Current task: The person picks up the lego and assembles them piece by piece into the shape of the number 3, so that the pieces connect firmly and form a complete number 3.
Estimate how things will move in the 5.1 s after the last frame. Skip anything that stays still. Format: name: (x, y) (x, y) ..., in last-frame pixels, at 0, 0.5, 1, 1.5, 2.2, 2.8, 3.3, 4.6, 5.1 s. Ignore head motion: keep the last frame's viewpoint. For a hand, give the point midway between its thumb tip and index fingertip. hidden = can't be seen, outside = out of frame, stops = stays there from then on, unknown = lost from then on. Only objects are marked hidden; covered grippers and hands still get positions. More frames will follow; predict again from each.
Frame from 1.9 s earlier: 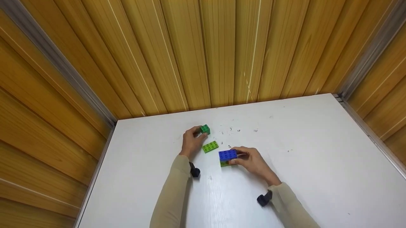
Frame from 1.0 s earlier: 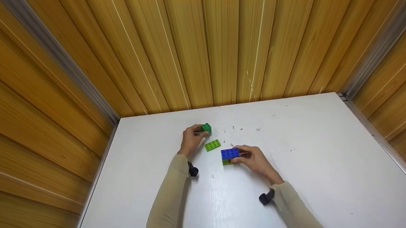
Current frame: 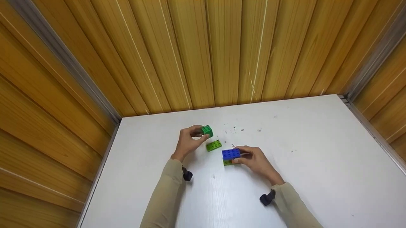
dark green square lego brick: (207, 131) (211, 134) (216, 135) (220, 137) (227, 140) (232, 144) (232, 145) (234, 147) (234, 147)
left hand: (211, 134) (215, 138) (220, 139) (224, 141) (231, 144) (235, 148) (236, 148) (238, 150) (239, 151)

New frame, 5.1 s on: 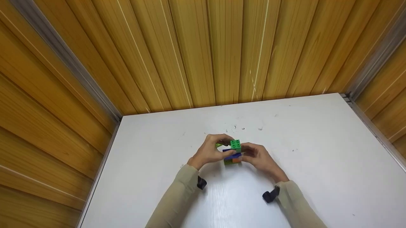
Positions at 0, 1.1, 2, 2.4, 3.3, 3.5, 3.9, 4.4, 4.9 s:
left hand: (239, 150) (240, 152) (241, 152) (242, 152) (230, 147) (223, 145) (216, 144) (219, 145) (221, 145)

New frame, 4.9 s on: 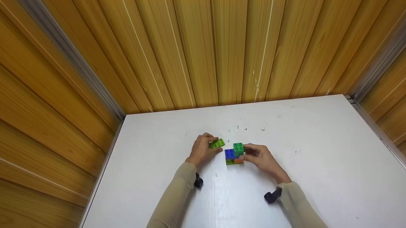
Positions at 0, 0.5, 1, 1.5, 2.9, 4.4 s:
lime green flat lego plate: (217, 144) (216, 143) (214, 142) (214, 142) (220, 136) (231, 143)
left hand: (223, 145) (223, 145) (221, 144) (221, 144) (227, 140) (240, 145)

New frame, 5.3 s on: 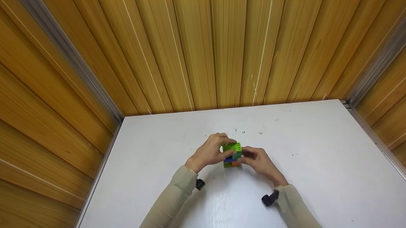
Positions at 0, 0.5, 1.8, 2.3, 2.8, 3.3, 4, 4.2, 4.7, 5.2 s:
left hand: (241, 151) (241, 151) (241, 152) (241, 151) (240, 151) (240, 152) (233, 151) (230, 152) (228, 155) (230, 159)

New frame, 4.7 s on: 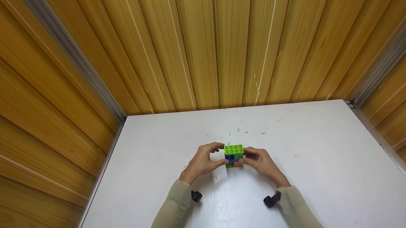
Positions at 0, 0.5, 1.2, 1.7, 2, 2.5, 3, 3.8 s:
dark green square lego brick: (239, 156) (238, 156) (239, 150) (238, 145) stops
lime green flat lego plate: (233, 149) (233, 149) (234, 142) (234, 138) stops
right hand: (241, 157) (241, 157) (243, 154) (242, 151) stops

